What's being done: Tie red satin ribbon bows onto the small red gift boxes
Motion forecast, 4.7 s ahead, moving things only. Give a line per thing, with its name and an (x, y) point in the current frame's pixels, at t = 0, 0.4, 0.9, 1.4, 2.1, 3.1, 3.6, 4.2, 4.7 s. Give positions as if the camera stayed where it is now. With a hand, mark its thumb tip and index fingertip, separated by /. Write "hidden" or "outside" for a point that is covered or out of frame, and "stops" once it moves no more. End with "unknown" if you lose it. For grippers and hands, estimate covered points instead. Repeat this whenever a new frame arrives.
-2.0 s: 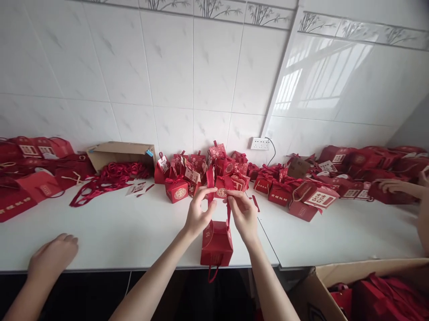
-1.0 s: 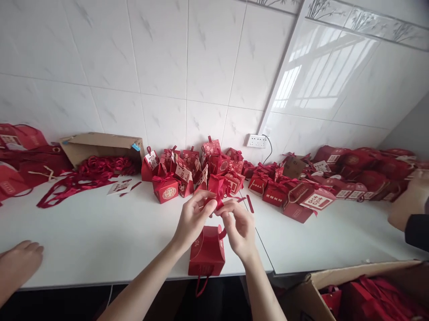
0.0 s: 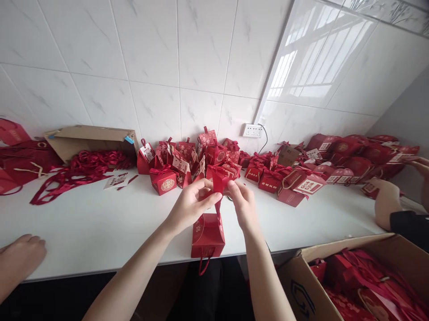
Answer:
red satin ribbon: (218, 183) (211, 185) (211, 190) (213, 188) (213, 198) (212, 224) (212, 226) (212, 227) (211, 222)
left hand: (221, 193)/(217, 193) (212, 179)/(211, 182) (218, 186)/(213, 188) (218, 187)/(210, 189) (190, 196)/(187, 196) (162, 225)/(155, 227) (200, 222)/(191, 235) (197, 224)/(189, 235) (202, 217)/(199, 219)
right hand: (228, 181)/(221, 192) (220, 198)/(216, 197) (213, 200)/(215, 196) (212, 195)/(215, 196) (236, 192)/(237, 192) (257, 224)/(265, 217) (222, 221)/(227, 234) (226, 226)/(231, 234) (216, 217)/(214, 224)

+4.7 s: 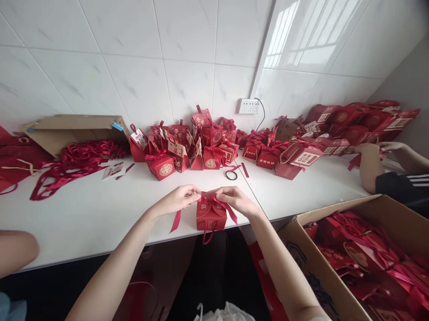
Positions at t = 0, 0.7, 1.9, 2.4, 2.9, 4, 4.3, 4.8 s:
small red gift box with cord handles: (211, 213) (212, 219) (212, 220) (211, 220) (210, 222) (197, 218) (201, 215) (206, 212)
red satin ribbon: (211, 200) (210, 197) (212, 196) (211, 197) (213, 196) (199, 206) (203, 205) (206, 205)
left hand: (202, 196)/(199, 199) (210, 193)/(209, 197) (213, 198)/(211, 199) (209, 191)/(210, 198) (211, 193)/(211, 202) (198, 201)/(199, 213) stops
right hand: (215, 195)/(215, 201) (211, 197)/(210, 194) (212, 197)/(220, 195) (214, 195)/(218, 195) (215, 196)/(217, 197) (205, 207)/(202, 209) (209, 204)/(206, 209) (217, 201)/(212, 206)

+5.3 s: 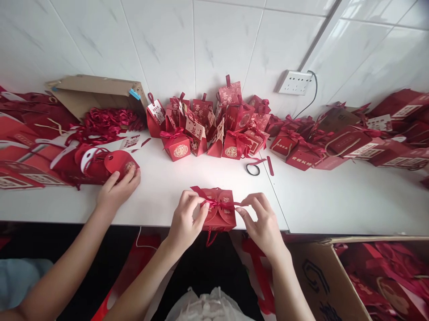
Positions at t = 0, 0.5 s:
left hand: (205, 203)/(206, 208) (206, 208)/(203, 217)
right hand: (240, 207)/(238, 208) (227, 204)/(235, 218)

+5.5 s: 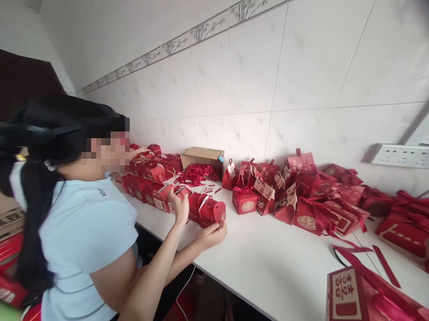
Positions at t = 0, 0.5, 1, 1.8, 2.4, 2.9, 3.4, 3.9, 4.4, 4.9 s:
small red gift box with cord handles: (362, 299) (362, 299) (301, 284) (293, 284) (299, 290) (298, 288) (295, 287) (304, 296) hidden hidden
red satin ribbon: (379, 284) (379, 284) (305, 280) (297, 271) (304, 279) (298, 279) (291, 280) (302, 288) hidden hidden
left hand: (186, 194)/(176, 187) (268, 262)/(264, 256) (315, 292)/(308, 279) (294, 275)/(287, 253) (295, 276)/(300, 271) (275, 258)/(274, 250) (278, 266)/(268, 280) (274, 270)/(270, 288) outside outside

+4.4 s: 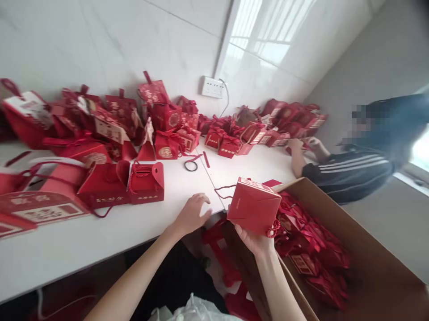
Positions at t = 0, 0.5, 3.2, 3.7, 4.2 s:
small red gift box with cord handles: (254, 208) (351, 241) hidden hidden hidden
red satin ribbon: (274, 227) (371, 247) hidden hidden hidden
red arched gift box with gold emblem: hidden hidden outside (60, 203) (129, 201)
red arched gift box with cream label: hidden hidden (47, 202) (113, 192) (166, 192)
red arched gift box with gold emblem: hidden hidden (104, 192) (151, 185) (191, 183)
red arched gift box with gold emblem: hidden hidden (144, 185) (179, 180) (211, 177)
red arched gift box with gold emblem: hidden hidden (174, 180) (201, 176) (228, 174)
left hand: (208, 211)/(209, 204) (206, 215)/(213, 209) outside (45, 180)/(56, 188) (119, 181)/(112, 182)
right hand: (262, 207)/(247, 202) (326, 238)/(378, 244) unknown

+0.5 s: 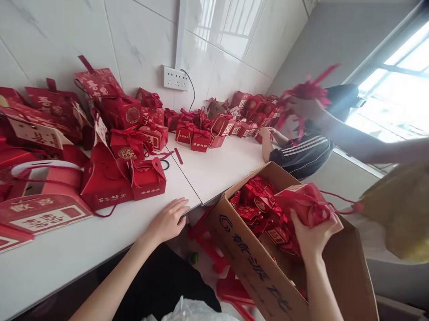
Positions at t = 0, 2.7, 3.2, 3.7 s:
red arched gift box with gold emblem: hidden outside outside (82, 219)
red arched gift box with cream label: hidden outside (55, 213) (131, 199)
red arched gift box with gold emblem: hidden (43, 215) (110, 195) (159, 184)
red arched gift box with gold emblem: hidden (102, 197) (145, 184) (180, 175)
red arched gift box with gold emblem: hidden (140, 185) (170, 175) (197, 169)
left hand: (182, 215)/(190, 207) outside outside (59, 197)/(54, 201)

